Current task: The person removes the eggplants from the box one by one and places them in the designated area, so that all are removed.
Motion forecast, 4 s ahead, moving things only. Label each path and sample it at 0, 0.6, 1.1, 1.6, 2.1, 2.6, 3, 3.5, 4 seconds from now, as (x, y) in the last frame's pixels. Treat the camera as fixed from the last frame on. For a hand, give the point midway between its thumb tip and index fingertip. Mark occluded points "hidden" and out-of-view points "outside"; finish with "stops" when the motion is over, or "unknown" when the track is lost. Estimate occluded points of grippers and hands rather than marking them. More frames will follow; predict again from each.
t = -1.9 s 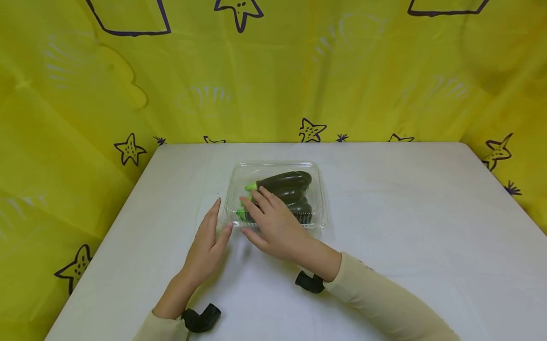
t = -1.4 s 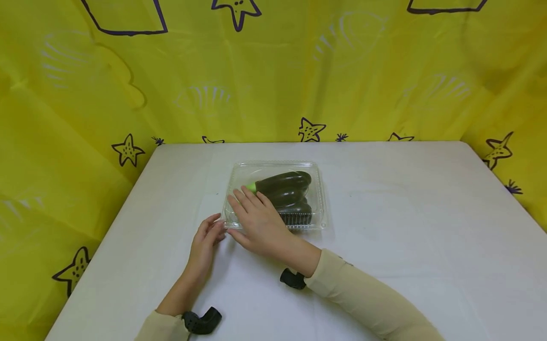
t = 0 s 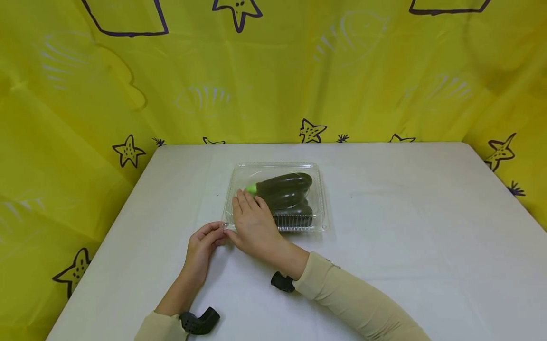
right hand: (234, 215) (232, 214) (233, 214) (236, 217) (233, 213) (233, 213) (239, 216) (264, 218) (293, 220)

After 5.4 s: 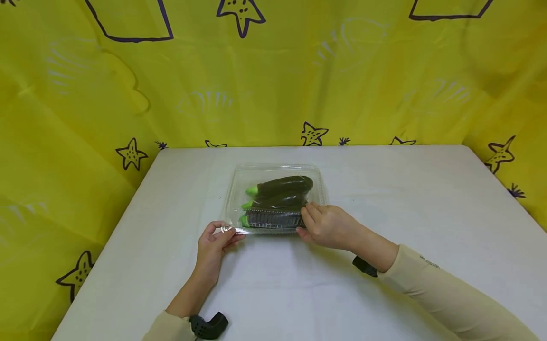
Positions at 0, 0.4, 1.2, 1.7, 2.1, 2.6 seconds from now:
clear plastic clamshell box: (277, 200) (277, 198) (278, 196) (277, 196) (277, 190) (278, 184)
right hand: (306, 217) (308, 213) (319, 195) (315, 178) (313, 143) (312, 108)

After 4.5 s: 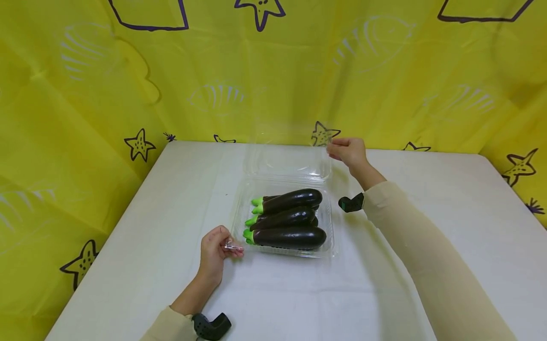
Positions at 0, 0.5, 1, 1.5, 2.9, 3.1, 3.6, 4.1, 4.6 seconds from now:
purple eggplant with light green stem: (288, 200) (288, 200) (288, 200) (288, 200) (288, 200) (288, 202) (290, 202) (301, 188) (342, 185)
right hand: (334, 144) (333, 154) (331, 158) (336, 154) (307, 195) (308, 199) (309, 200) (322, 190) (360, 195)

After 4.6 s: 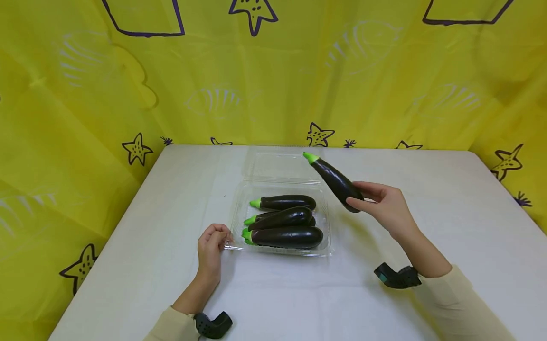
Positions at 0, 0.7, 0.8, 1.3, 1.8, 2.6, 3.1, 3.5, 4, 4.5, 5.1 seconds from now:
purple eggplant with light green stem: (336, 182) (356, 205) (353, 207) (352, 211) (353, 211) (357, 216) stops
purple eggplant with small green stem: (280, 217) (280, 217) (280, 217) (280, 217) (280, 217) (280, 217) (280, 217) (280, 216) (281, 216) (284, 209) (305, 195)
left hand: (230, 234) (230, 234) (229, 234) (230, 233) (230, 227) stops
right hand: (354, 192) (367, 213) (365, 215) (361, 219) (359, 221) (323, 225) (305, 213) (294, 214) (294, 215) (301, 206) (326, 195)

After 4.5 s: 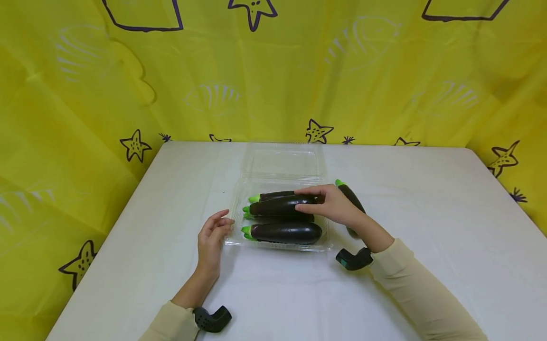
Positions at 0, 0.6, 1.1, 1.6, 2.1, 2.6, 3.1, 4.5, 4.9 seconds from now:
purple eggplant with small green stem: (283, 206) (304, 192) (328, 188) (357, 188) (374, 192) (376, 196) (374, 202) stops
right hand: (301, 202) (324, 191) (350, 190) (378, 193) (394, 197) (393, 201) (390, 208) (387, 211) (392, 205)

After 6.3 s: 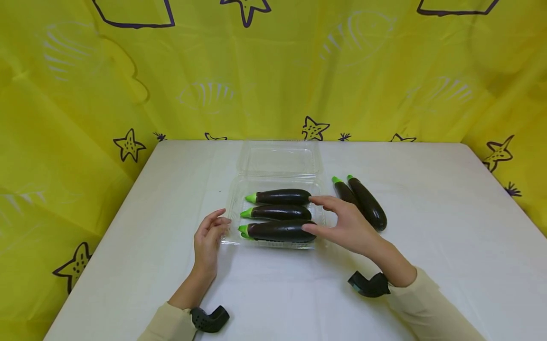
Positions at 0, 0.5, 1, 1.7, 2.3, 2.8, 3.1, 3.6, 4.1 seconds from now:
plump purple eggplant with green stem: (280, 230) (280, 230) (280, 229) (288, 214) (322, 195) (348, 189) (363, 189) (378, 191) (384, 191)
right hand: (313, 214) (287, 222) (283, 232) (296, 216) (330, 199) (356, 192) (370, 191) (387, 192) (392, 190)

